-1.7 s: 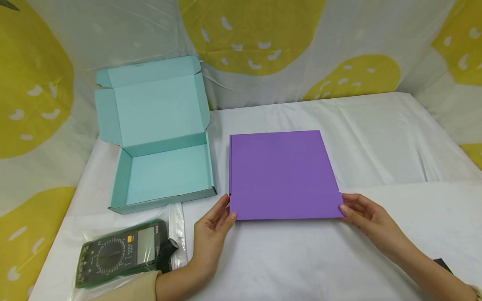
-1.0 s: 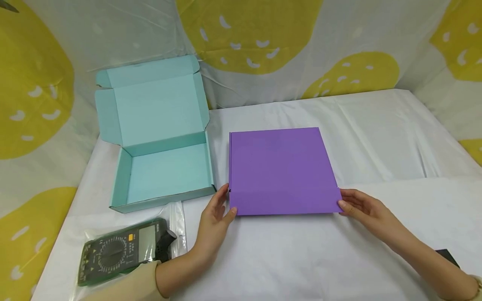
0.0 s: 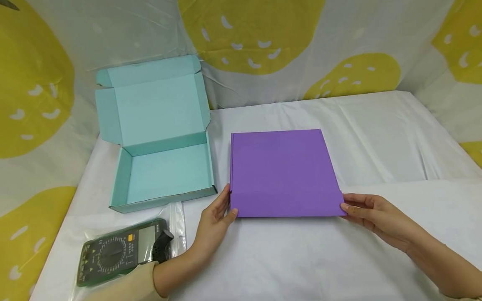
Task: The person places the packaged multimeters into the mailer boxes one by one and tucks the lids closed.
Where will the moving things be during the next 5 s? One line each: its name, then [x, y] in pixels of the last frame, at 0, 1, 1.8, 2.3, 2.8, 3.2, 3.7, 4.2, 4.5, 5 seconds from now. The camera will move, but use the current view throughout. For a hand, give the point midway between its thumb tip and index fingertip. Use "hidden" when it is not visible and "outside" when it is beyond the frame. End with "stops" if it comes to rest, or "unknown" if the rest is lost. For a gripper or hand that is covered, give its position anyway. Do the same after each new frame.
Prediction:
left hand: [239, 198] [240, 168] stops
right hand: [345, 205] [344, 199] [344, 199] [342, 193] [339, 179] [337, 181] [335, 182] [335, 183] [335, 182] [334, 169]

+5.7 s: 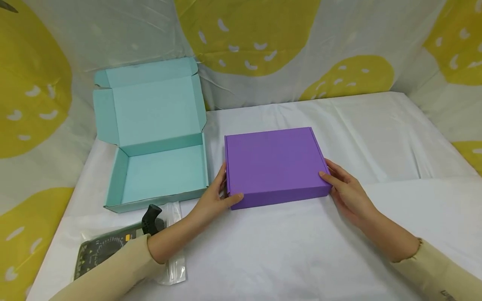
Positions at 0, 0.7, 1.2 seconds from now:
left hand: [238, 179] [242, 190] unknown

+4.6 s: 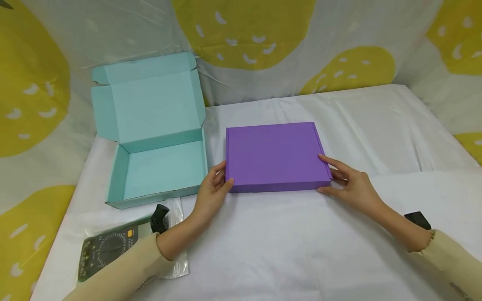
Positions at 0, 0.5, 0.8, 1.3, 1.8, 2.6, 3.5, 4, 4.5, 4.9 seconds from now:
left hand: [235, 171] [235, 171] [235, 171] [233, 173] [234, 173] [235, 179] [235, 181] [235, 185] [230, 186] [228, 185]
right hand: [325, 175] [334, 162] [333, 164] [330, 164] [325, 163] [325, 162] [326, 159] stops

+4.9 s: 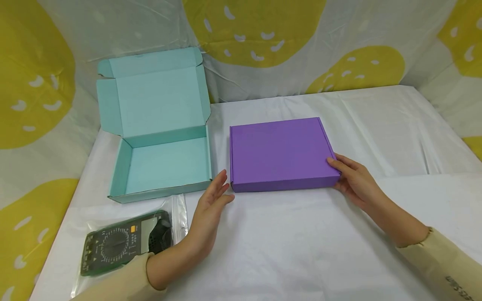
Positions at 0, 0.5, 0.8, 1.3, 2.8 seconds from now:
purple mailer box: [282, 154] [308, 130] [324, 131] [339, 133] hidden
right hand: [333, 157] [365, 140] [381, 137] [398, 138] unknown

